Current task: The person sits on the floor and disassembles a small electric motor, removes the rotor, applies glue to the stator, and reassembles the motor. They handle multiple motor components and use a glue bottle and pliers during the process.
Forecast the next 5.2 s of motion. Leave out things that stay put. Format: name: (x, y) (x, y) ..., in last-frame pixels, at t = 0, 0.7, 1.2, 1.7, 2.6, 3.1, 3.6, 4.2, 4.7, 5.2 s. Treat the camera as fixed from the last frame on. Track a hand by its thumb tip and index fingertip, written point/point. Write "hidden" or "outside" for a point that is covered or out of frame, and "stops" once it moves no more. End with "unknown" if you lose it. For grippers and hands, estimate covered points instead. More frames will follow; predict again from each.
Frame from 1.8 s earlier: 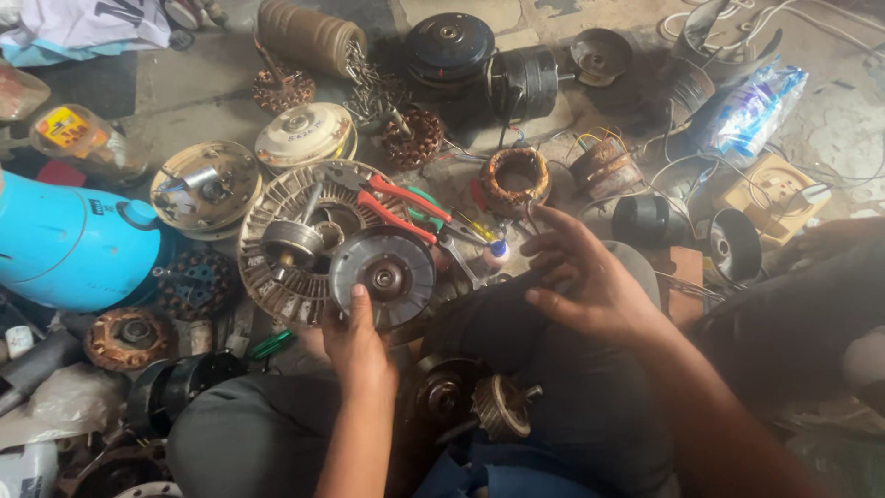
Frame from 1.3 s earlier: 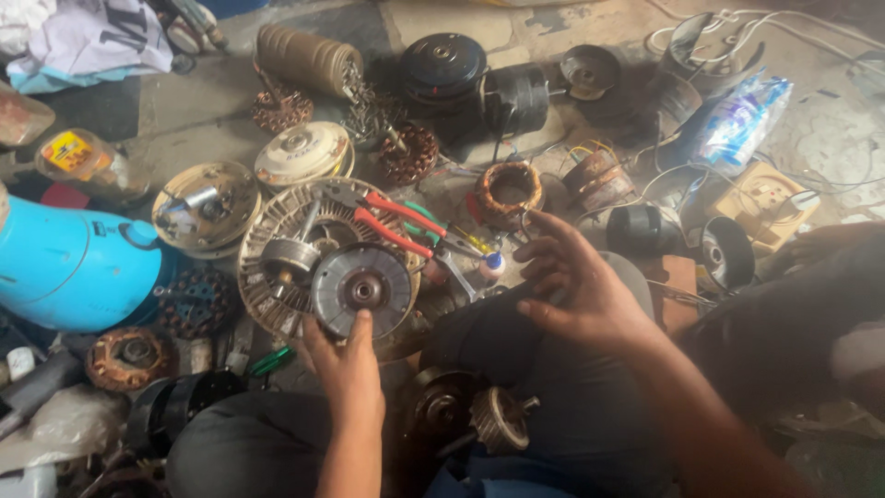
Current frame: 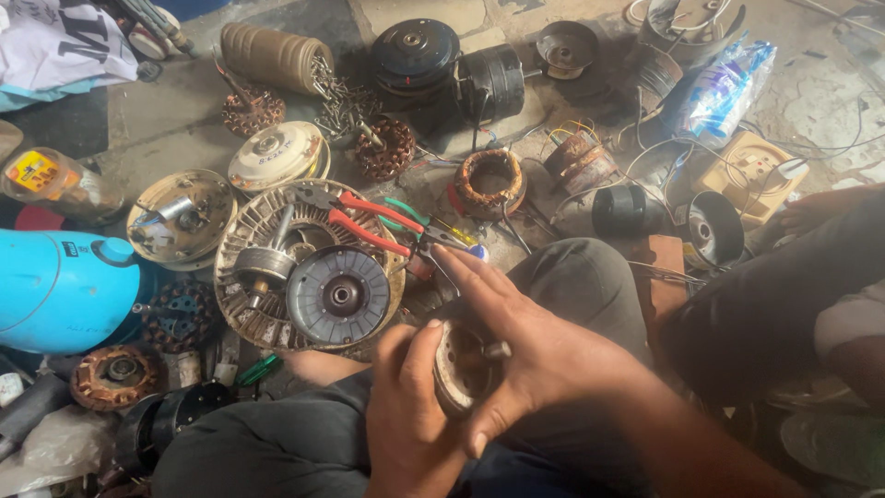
black motor end cover with ribbed grey interior: (339, 295) (339, 295) (339, 295) (339, 298) (380, 301) (380, 309) (356, 332) (381, 336) (434, 335) (429, 345)
metal rotor with long shaft: (463, 367) (420, 352) (459, 373) (500, 317) (485, 325) (482, 327) (459, 356) (444, 348) (472, 339) (482, 346)
left hand: (493, 387)/(429, 325) (454, 358)/(385, 314) (450, 392)/(456, 325) (330, 327)/(324, 328) (391, 343)/(341, 308) (382, 355)/(342, 313) (298, 349)/(349, 294) (338, 333)/(392, 309) (320, 336)/(366, 314) (417, 435)/(369, 335)
right hand: (487, 457)/(446, 243) (490, 461)/(451, 258) (457, 415)/(440, 329) (531, 324)/(494, 292) (471, 374)/(487, 275) (476, 348)/(479, 297) (466, 359)/(449, 328) (440, 365)/(450, 316) (455, 365)/(460, 306) (469, 381)/(457, 297)

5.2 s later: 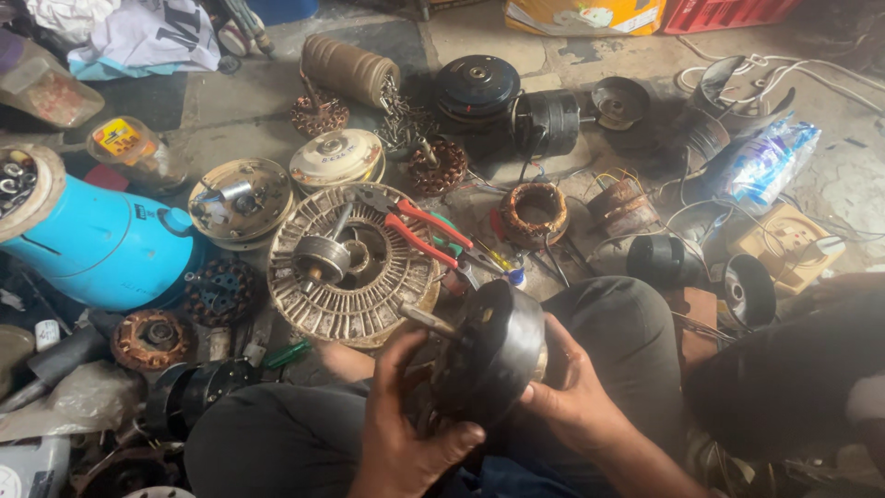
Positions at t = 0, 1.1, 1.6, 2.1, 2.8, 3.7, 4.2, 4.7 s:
black motor end cover with ribbed grey interior: (489, 353) (517, 393) (506, 378) (511, 334) (448, 348) (424, 338) (416, 329) (334, 315)
metal rotor with long shaft: (535, 362) (490, 380) (471, 356) (452, 300) (484, 365) (485, 358) (493, 365) (549, 368)
left hand: (473, 436)/(426, 335) (528, 488)/(483, 330) (504, 456)/(463, 330) (503, 437)/(428, 327) (434, 373)/(446, 330) (399, 353)/(420, 321) (400, 351)/(417, 315) (327, 338)/(327, 313)
right hand: (523, 393)/(510, 315) (607, 399)/(529, 358) (598, 390)/(532, 356) (558, 364)/(537, 313) (470, 399)/(471, 311) (465, 401)/(479, 308) (481, 406)/(485, 315) (551, 396)/(551, 321)

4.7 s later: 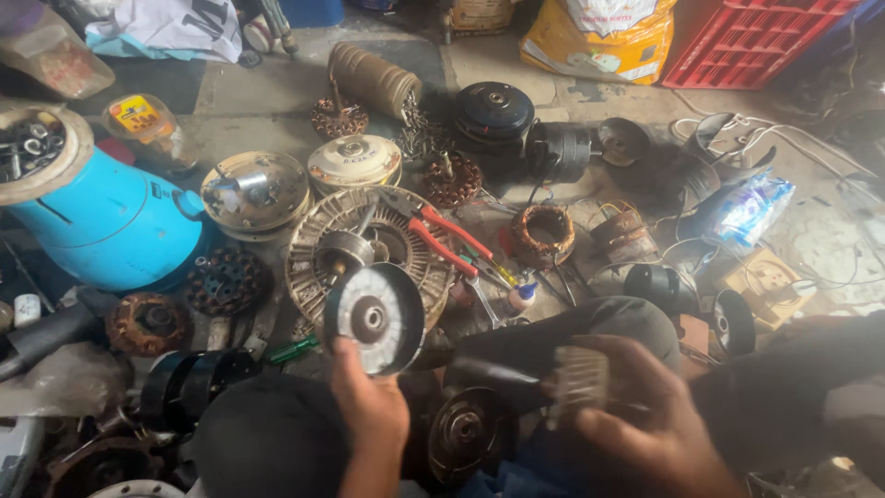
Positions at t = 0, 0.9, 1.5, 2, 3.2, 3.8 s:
black motor end cover with ribbed grey interior: (373, 320) (312, 460) (343, 469) stops
metal rotor with long shaft: (577, 389) (607, 380) (664, 398) (601, 375) (555, 371) (541, 377)
black motor end cover with shiny bearing hub: (466, 430) (466, 430) (511, 440) (481, 330) (519, 371) (518, 373)
left hand: (341, 341)/(338, 314) (242, 434)/(234, 431) (488, 406)/(464, 374) (459, 372)/(431, 321) (486, 389)/(468, 314) (482, 382)/(481, 310)
right hand: (582, 417)/(576, 341) (625, 399)/(612, 348) (723, 392)/(660, 371) (657, 413)/(586, 338) (558, 416)/(556, 322) (552, 423)/(553, 339)

